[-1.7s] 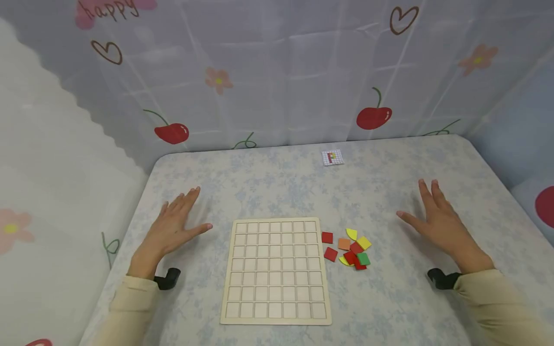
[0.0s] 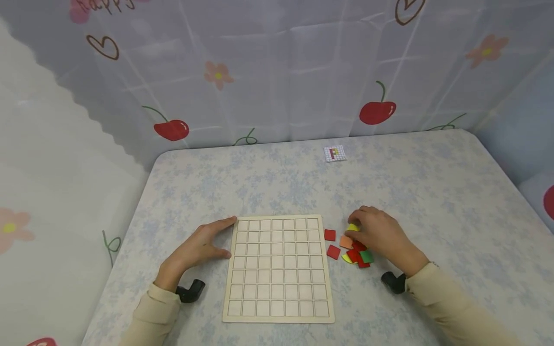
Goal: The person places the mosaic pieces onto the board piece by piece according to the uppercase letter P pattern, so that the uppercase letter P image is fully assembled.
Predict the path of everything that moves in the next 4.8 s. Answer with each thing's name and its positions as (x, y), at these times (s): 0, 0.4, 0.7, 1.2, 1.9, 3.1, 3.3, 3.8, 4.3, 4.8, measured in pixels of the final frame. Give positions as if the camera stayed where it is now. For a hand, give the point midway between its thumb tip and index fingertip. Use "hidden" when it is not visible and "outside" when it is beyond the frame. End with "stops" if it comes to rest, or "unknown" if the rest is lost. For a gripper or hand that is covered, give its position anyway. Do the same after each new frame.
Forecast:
yellow quarter-circle tile: (352, 228) (353, 225) (353, 226) (337, 224) (293, 236) (288, 238) stops
right hand: (351, 230) (352, 228) (353, 226) (335, 225) (292, 237) (291, 239) (298, 237) (327, 240) (343, 243) (342, 244)

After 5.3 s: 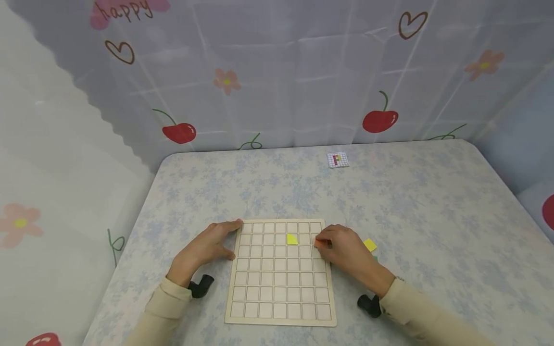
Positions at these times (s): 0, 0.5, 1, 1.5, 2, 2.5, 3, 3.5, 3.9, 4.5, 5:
orange square tile: (319, 244) (290, 240) (280, 239) stops
red square tile: (333, 239) (333, 239) (333, 239) (333, 239) (333, 239) (333, 239) (332, 240) (326, 237) (299, 239) (270, 239) (267, 241)
right hand: (318, 244) (288, 242) (279, 241) (279, 243) (281, 243) (314, 239) (333, 243) (327, 238) (299, 240) (270, 245) (267, 244)

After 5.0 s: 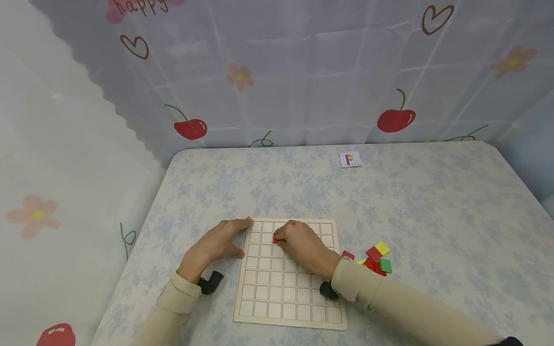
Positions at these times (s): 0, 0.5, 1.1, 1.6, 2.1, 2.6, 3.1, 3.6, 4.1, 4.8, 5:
red square tile: (348, 256) (348, 256) (348, 256) (348, 257) (351, 260) (329, 254) (290, 250) (281, 252) stops
right hand: (277, 244) (286, 237) (329, 240) (347, 256) (351, 260) (331, 255) (291, 254) (282, 256) (279, 257) (281, 256) (293, 254)

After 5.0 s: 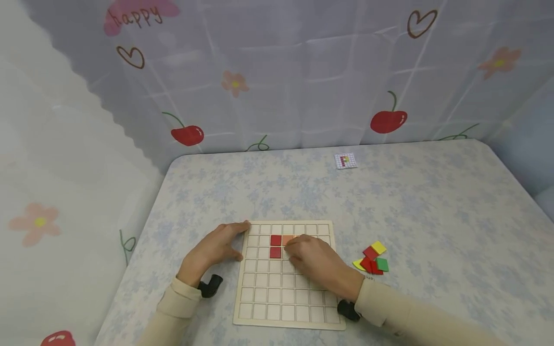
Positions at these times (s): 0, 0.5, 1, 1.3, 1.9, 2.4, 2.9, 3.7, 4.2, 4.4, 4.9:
red square tile: (377, 270) (377, 270) (377, 270) (377, 270) (380, 269) (378, 267) (347, 262) (281, 264) (276, 266) stops
right hand: (290, 255) (333, 261) (358, 262) (369, 264) (380, 270) (377, 269) (347, 266) (283, 266) (277, 267) stops

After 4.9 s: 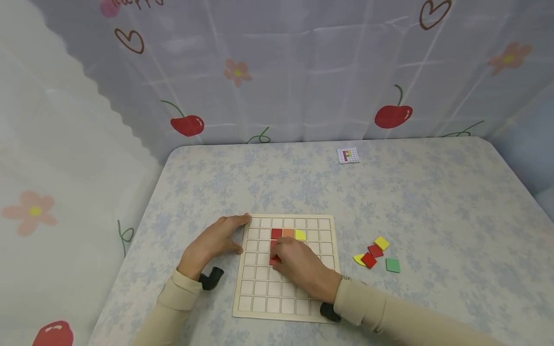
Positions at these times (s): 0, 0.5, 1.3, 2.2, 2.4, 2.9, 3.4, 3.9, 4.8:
red square tile: (369, 259) (369, 259) (369, 259) (368, 260) (366, 260) (364, 261) (340, 261) (309, 270) (277, 273)
right hand: (275, 263) (299, 255) (366, 261) (368, 261) (366, 261) (365, 262) (341, 263) (309, 272) (279, 277)

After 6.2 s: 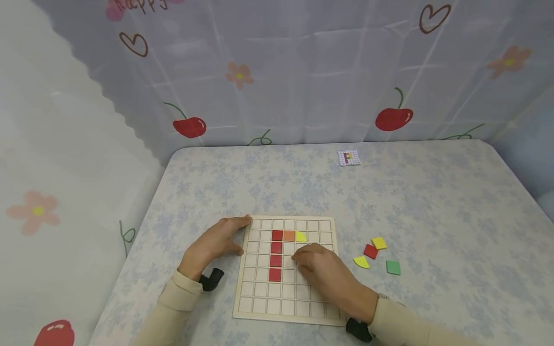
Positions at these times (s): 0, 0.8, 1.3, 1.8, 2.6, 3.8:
red square tile: (370, 252) (371, 251) (371, 251) (337, 265) (278, 290) (273, 290)
right hand: (297, 265) (366, 250) (372, 255) (338, 269) (279, 292) (284, 286)

